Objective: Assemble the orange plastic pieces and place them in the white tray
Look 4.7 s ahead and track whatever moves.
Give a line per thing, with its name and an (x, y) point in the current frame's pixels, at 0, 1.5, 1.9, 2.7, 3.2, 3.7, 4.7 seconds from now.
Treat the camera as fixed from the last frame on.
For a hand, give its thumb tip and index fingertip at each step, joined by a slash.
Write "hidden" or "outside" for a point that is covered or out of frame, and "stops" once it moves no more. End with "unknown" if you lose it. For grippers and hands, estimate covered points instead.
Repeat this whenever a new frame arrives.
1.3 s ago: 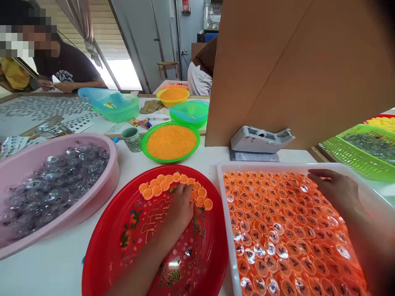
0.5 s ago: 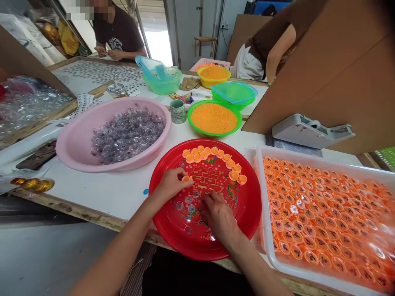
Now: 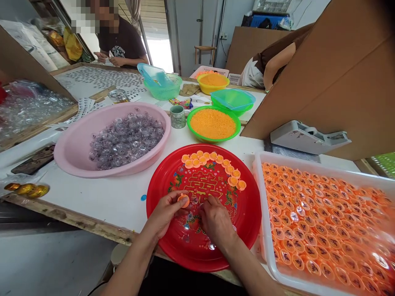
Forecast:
orange plastic piece: (183, 200) (207, 215) (210, 215) (211, 217) (213, 216) (214, 217) (213, 213)
left hand: (190, 197)/(190, 193) (216, 215)/(213, 217) (218, 211)/(216, 215) (214, 207)/(215, 206) (215, 207)/(217, 202) (217, 209)/(218, 204) (217, 220)/(218, 203)
right hand: (206, 211)/(202, 213) (216, 215)/(217, 214) (219, 211)/(220, 206) (214, 216)/(215, 216) (216, 215)/(215, 217) stops

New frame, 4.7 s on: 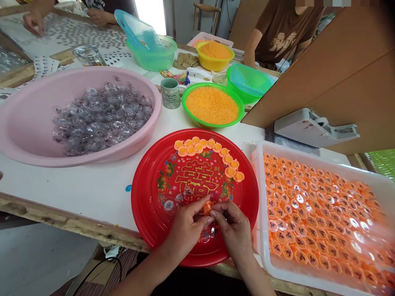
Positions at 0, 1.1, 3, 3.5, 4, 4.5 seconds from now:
orange plastic piece: (207, 208) (209, 210) outside hidden hidden hidden
orange plastic piece: (230, 172) (230, 172) (230, 172) (230, 172) (229, 172) (187, 184)
right hand: (213, 211)/(212, 212) (213, 211)/(214, 210) outside unknown

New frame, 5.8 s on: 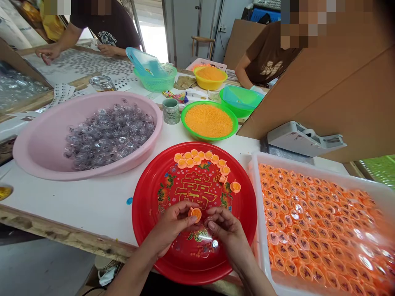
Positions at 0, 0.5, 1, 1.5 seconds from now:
orange plastic piece: (196, 214) (197, 214) (197, 217) (202, 224)
left hand: (202, 216)/(201, 208) (201, 219)/(202, 208) (202, 221)/(201, 212) (206, 224)/(211, 215)

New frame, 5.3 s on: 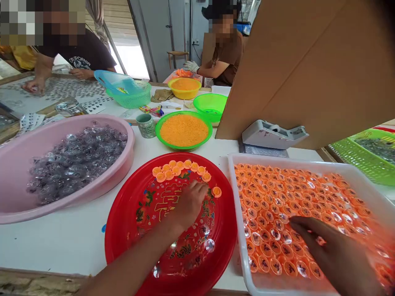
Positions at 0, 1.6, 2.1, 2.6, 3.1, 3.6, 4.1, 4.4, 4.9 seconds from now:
orange plastic piece: hidden hidden (172, 203) (170, 208) (168, 205) (152, 203) (131, 216) (116, 228) (143, 221)
right hand: (285, 224)/(282, 222) (182, 118)/(183, 120) (181, 164)/(185, 182) (185, 176)/(186, 197) (184, 151)/(190, 170) (181, 131)/(180, 129) (158, 191)/(151, 193) (147, 201)/(146, 203) (169, 216)/(174, 211)

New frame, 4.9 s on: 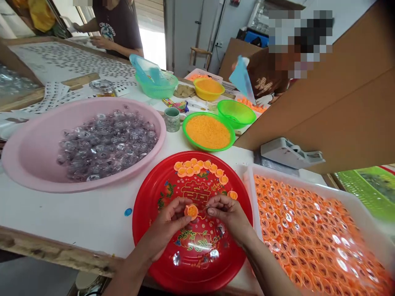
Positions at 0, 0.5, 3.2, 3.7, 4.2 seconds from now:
orange plastic piece: (192, 211) (211, 222) hidden hidden hidden
clear plastic cap: (206, 209) (212, 220) hidden hidden hidden
left hand: (194, 215)/(193, 205) (211, 223)/(212, 210) unknown
right hand: (207, 211)/(208, 207) (214, 220)/(214, 219) unknown

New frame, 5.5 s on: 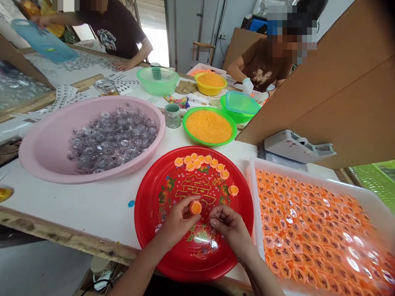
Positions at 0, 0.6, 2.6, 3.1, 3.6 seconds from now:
orange plastic piece: (196, 207) (204, 213) hidden hidden hidden
left hand: (199, 213)/(201, 197) (208, 220)/(209, 203) unknown

